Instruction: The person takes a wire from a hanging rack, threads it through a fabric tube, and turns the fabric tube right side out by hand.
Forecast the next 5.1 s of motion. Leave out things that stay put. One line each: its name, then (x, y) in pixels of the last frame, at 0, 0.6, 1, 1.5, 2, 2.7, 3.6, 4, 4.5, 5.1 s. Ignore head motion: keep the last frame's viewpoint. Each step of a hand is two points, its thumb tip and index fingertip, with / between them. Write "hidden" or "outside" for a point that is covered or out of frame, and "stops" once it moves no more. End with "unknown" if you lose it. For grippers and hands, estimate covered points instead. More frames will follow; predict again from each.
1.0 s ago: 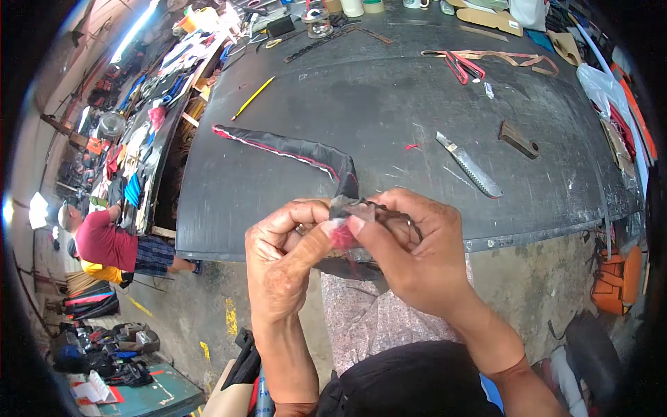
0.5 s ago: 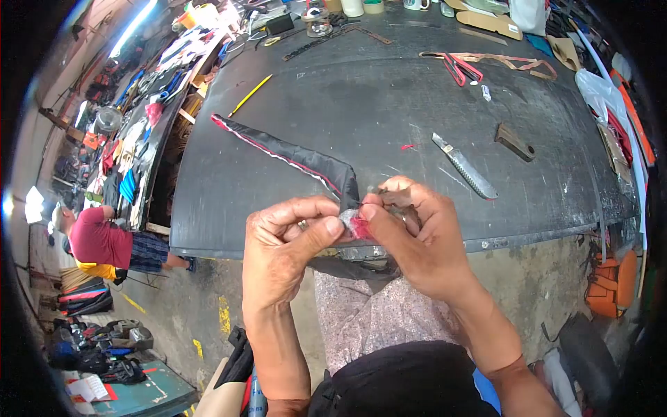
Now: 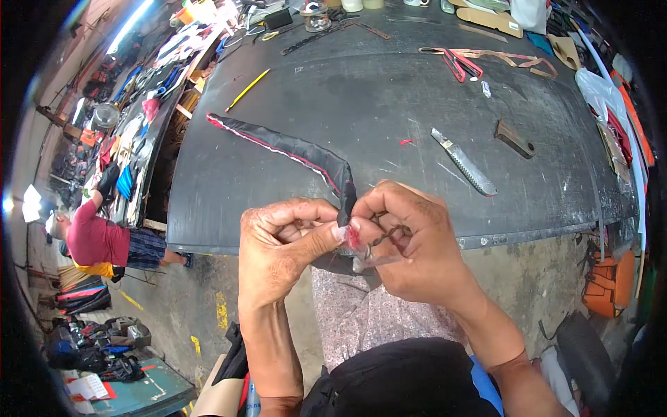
black fabric tube with red seam: (299, 151) (302, 150) (301, 151) (302, 145) (311, 139) (305, 131) (329, 124) (326, 121) (326, 123) (331, 128)
thin twisted metal wire: (388, 234) (418, 191) (402, 216) (394, 188) (355, 219) (422, 160) (453, 95) stops
left hand: (345, 232)/(336, 212) (333, 221)/(327, 211) (337, 223)/(332, 207) (347, 216)/(341, 201) (348, 214)/(347, 194) (322, 210)/(322, 201) (355, 203)/(355, 186) (365, 204)/(361, 189) (365, 209)/(364, 197) (359, 211)/(357, 198)
right hand: (361, 220)/(364, 224) (360, 212)/(357, 207) (360, 228)/(360, 218) (373, 198)/(384, 199) (366, 213)/(373, 214) (376, 183)/(382, 184) (376, 212)/(374, 185) (386, 205)/(382, 181) (385, 202)/(383, 187) (382, 217)/(380, 196)

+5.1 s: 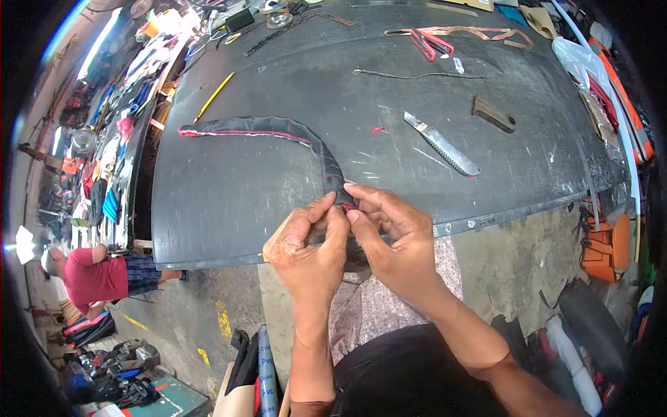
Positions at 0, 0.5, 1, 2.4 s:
black fabric tube with red seam: (290, 129) (283, 136) (257, 121) (229, 126)
thin twisted metal wire: (421, 76) (421, 76) (421, 76) (357, 248)
left hand: (331, 212)/(327, 198) (332, 219)/(329, 207) (289, 164)/(320, 151) (267, 159)/(296, 149)
right hand: (354, 216)/(350, 195) (357, 209)/(353, 197) (439, 104)/(440, 85) (429, 281)/(400, 268)

